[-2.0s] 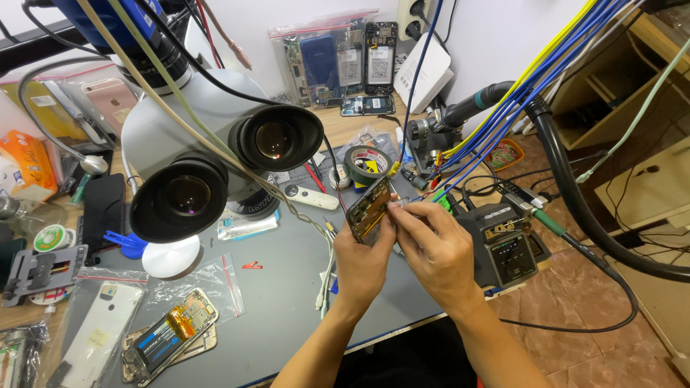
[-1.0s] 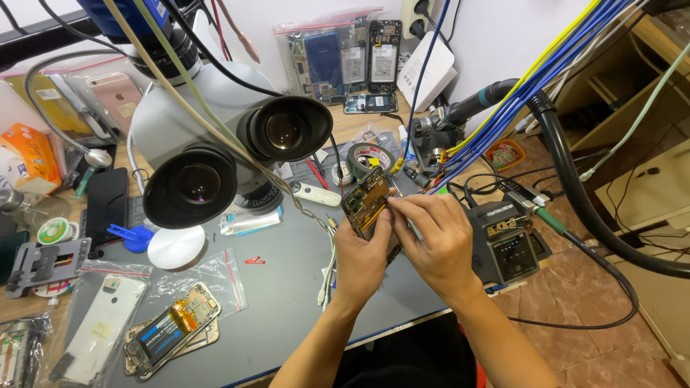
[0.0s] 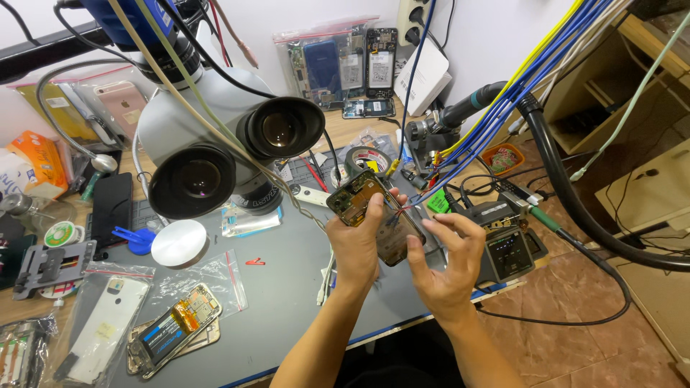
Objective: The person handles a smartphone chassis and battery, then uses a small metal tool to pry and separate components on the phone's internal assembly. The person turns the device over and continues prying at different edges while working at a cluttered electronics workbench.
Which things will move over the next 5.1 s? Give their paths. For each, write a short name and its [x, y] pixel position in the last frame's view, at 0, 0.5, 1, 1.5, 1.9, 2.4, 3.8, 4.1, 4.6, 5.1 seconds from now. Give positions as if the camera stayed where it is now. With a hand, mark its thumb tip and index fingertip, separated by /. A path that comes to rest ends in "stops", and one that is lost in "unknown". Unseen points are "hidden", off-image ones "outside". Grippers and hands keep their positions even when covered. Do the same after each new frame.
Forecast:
opened smartphone chassis with battery: [376, 214] [372, 214] [368, 213] [374, 212] [384, 218] [408, 236] [419, 247] [410, 223] [383, 232] [382, 231]
blue power supply test lead: [496, 124] [497, 128] [502, 130] [499, 131] [499, 131] [499, 131] [513, 138] [515, 137] [518, 139] [512, 139]
left hand: [381, 200]/[388, 198] [398, 205]/[393, 196] [381, 207]/[374, 199] [373, 190]/[373, 190] [339, 212]/[386, 190] [393, 298]/[376, 178] [412, 295]/[401, 262] [407, 252]/[369, 164] [390, 227]/[388, 188] [401, 241]/[394, 211]
right hand: [416, 243]/[429, 228] [397, 211]/[394, 210] [399, 214]/[392, 205] [385, 253]/[396, 224] [391, 267]/[412, 231] [421, 297]/[436, 255] [446, 294]/[453, 254] [432, 283]/[452, 248] [431, 241]/[427, 229] [407, 227]/[412, 224]

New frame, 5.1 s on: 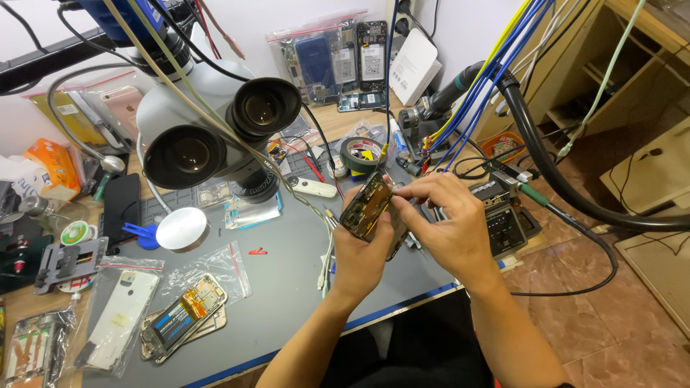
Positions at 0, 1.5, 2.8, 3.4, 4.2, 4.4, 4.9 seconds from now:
opened smartphone chassis with battery: [371, 210] [342, 227] [356, 207] [353, 205] [352, 200] [358, 194] [363, 199]
blue power supply test lead: [481, 110] [475, 115] [470, 109] [477, 100] [505, 79] [484, 98] [475, 101]
left hand: [389, 219]/[382, 191] [347, 223]/[341, 196] [372, 207]/[371, 188] [382, 197]/[378, 191] [370, 195]/[375, 189] [383, 193]/[376, 179] [377, 208]/[376, 178]
right hand: [392, 203]/[397, 200] [401, 188]/[395, 187] [382, 204]/[392, 185] [381, 203]/[386, 198] [381, 209]/[384, 198] [383, 199]/[381, 195] [388, 196]/[381, 189]

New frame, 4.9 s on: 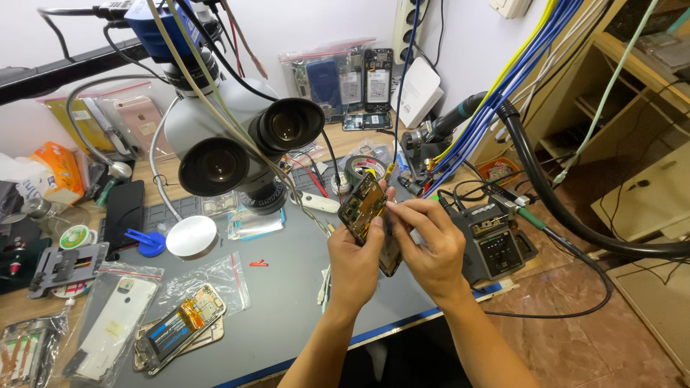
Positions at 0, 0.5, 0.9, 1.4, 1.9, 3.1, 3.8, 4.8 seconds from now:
opened smartphone chassis with battery: [369, 216] [369, 218] [368, 221] [366, 221] [365, 217] [363, 214] [389, 228] [407, 239]
left hand: [383, 225]/[382, 196] [386, 228]/[383, 200] [383, 227]/[383, 201] [382, 228]/[381, 201] [378, 230]/[379, 202] [379, 222]/[380, 197] [423, 269]/[345, 177] [408, 279]/[415, 183]
right hand: [394, 214]/[388, 207] [391, 213]/[385, 210] [392, 211]/[388, 209] [390, 215]/[384, 212] [385, 225]/[384, 211] [388, 217]/[385, 205] [409, 283]/[445, 248] [437, 283]/[458, 245]

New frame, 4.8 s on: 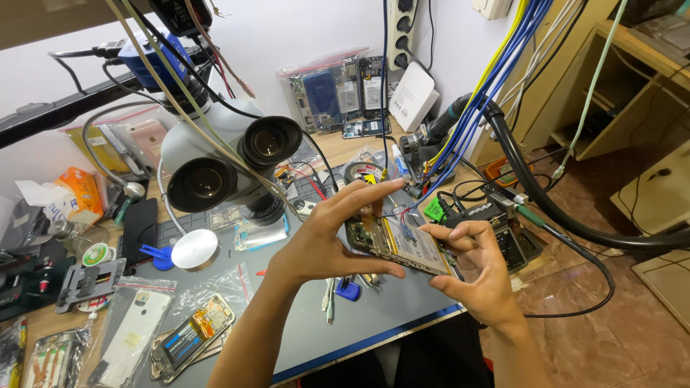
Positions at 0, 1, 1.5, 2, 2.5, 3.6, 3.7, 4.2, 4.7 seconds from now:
opened smartphone chassis with battery: [401, 242] [409, 218] [410, 220] [407, 220] [406, 220] [412, 222] [412, 222] [410, 220] [408, 218]
left hand: [400, 282]/[400, 188] [377, 239]/[367, 214] [394, 260]/[371, 239] [388, 255]/[376, 239] [389, 262]/[375, 242] [391, 275]/[378, 247] [391, 275]/[380, 249] [395, 272]/[385, 251] [392, 261]/[382, 243]
right hand: [436, 285]/[456, 246] [445, 234]/[460, 197] [419, 248]/[455, 188] [407, 258]/[453, 188] [411, 254]/[451, 188] [404, 252]/[438, 194] [400, 248]/[436, 191] [415, 252]/[436, 193] [408, 250]/[448, 183]

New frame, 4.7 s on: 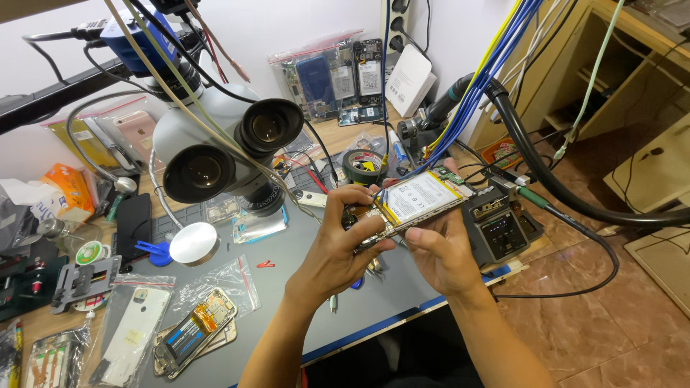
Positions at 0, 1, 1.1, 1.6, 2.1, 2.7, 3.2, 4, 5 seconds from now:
left hand: [395, 249]/[384, 231] [398, 251]/[387, 234] [398, 251]/[387, 234] [393, 250]/[386, 233] [396, 246]/[389, 231] [403, 250]/[395, 236] [406, 252]/[399, 236] [403, 252]/[395, 240] [395, 254]/[387, 241]

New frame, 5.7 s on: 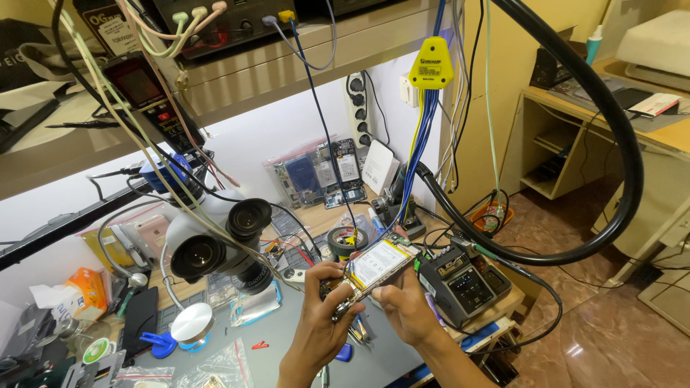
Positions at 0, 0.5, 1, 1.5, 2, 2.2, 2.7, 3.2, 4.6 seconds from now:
left hand: [359, 310]/[353, 299] [358, 311]/[352, 301] [349, 309]/[345, 297] [347, 308]/[343, 297] [346, 310]/[343, 299] [346, 311]/[344, 300] [346, 312]/[337, 292] [346, 312]/[328, 293] [348, 315]/[326, 293]
right hand: [378, 296]/[399, 237] [375, 297]/[398, 237] [400, 266]/[391, 234] [398, 264]/[393, 232] [398, 266]/[392, 232] stops

